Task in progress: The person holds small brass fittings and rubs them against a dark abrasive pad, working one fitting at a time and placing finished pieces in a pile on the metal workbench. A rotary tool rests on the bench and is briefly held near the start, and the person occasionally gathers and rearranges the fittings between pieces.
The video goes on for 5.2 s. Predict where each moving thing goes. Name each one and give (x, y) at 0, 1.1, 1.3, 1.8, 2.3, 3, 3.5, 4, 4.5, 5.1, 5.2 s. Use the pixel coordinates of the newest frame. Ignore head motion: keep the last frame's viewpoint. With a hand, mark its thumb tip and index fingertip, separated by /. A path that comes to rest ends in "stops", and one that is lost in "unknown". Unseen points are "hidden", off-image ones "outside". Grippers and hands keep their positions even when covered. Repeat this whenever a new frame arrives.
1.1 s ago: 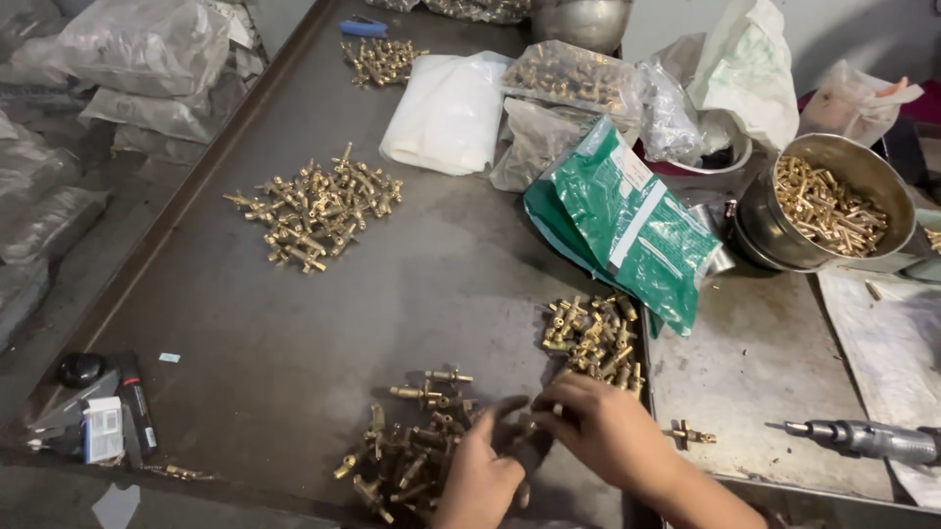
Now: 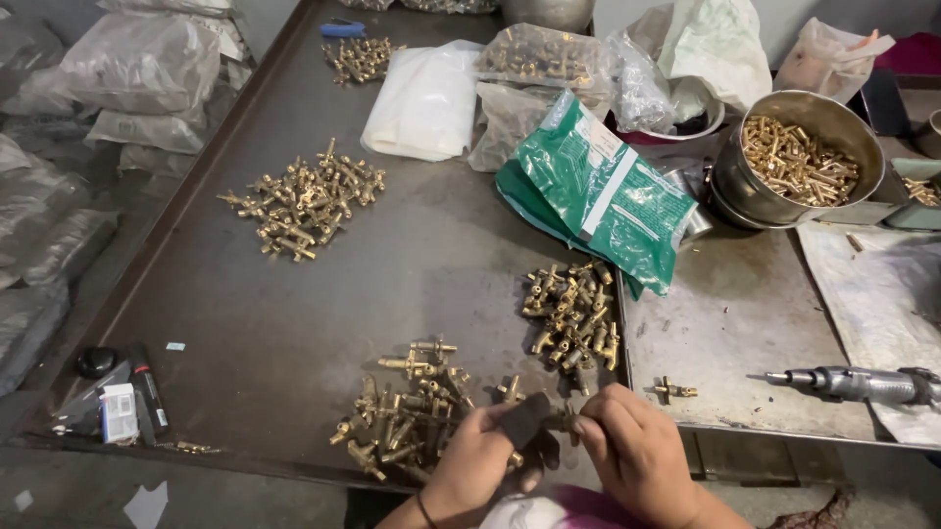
dark abrasive pad: (523, 420) (533, 450) (513, 438) (503, 421) (493, 415) (503, 418) (497, 433) (511, 438) (521, 431) stops
brass valve fitting: (563, 420) (558, 425) (596, 397) (677, 383) stops
brass valve fitting: hidden hidden hidden hidden hidden (576, 345) (556, 376) (541, 410) (552, 419) stops
left hand: (535, 407)/(552, 432) (556, 444)/(561, 416) (521, 435)/(534, 403) (503, 428)/(521, 407) (494, 418)/(508, 399) (512, 416)/(527, 407) (494, 430)/(513, 404) (508, 448)/(536, 397) (528, 427)/(540, 428) (531, 431)/(545, 419) (530, 435)/(540, 419)
right hand: (580, 420)/(587, 424) (572, 436)/(581, 414) (613, 404)/(615, 383) (701, 384)/(705, 374) (553, 331)/(568, 316) (583, 342)/(584, 322) (569, 381)/(575, 372) (579, 406)/(572, 410) (579, 418)/(582, 427) (576, 411)/(577, 442) (576, 408)/(578, 444)

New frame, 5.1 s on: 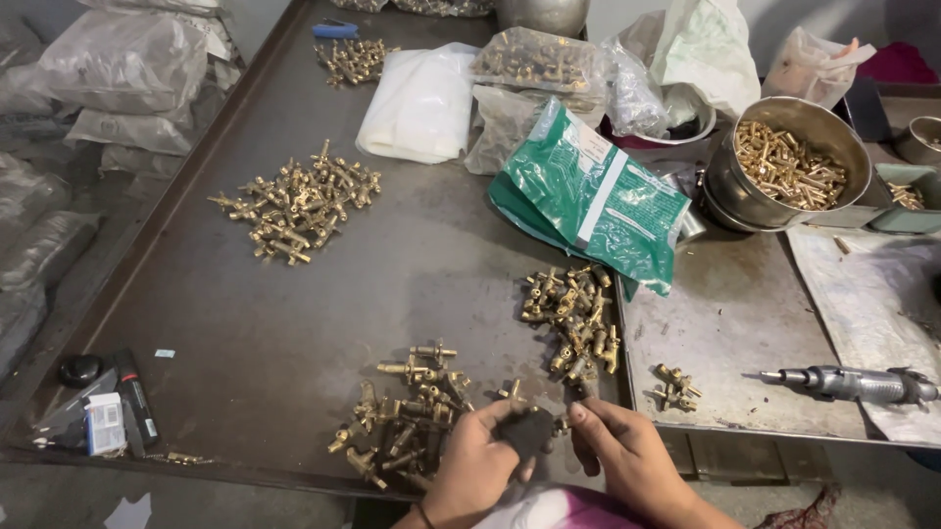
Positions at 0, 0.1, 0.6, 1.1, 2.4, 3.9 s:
dark abrasive pad: (528, 432) (529, 432) (532, 447) (532, 447) (490, 412) (492, 422)
brass valve fitting: (554, 423) (555, 424) (550, 421) (548, 421) (536, 421) (504, 395)
left hand: (534, 433)/(547, 421) (533, 437)/(542, 420) (523, 454)/(532, 405) (515, 455)/(540, 389) (493, 415)/(504, 399) (501, 426)/(504, 385)
right hand: (578, 412)/(579, 444) (578, 409)/(580, 446) (582, 403)/(591, 441) (583, 406)/(585, 443) (578, 423)/(583, 437) (568, 431)/(577, 425)

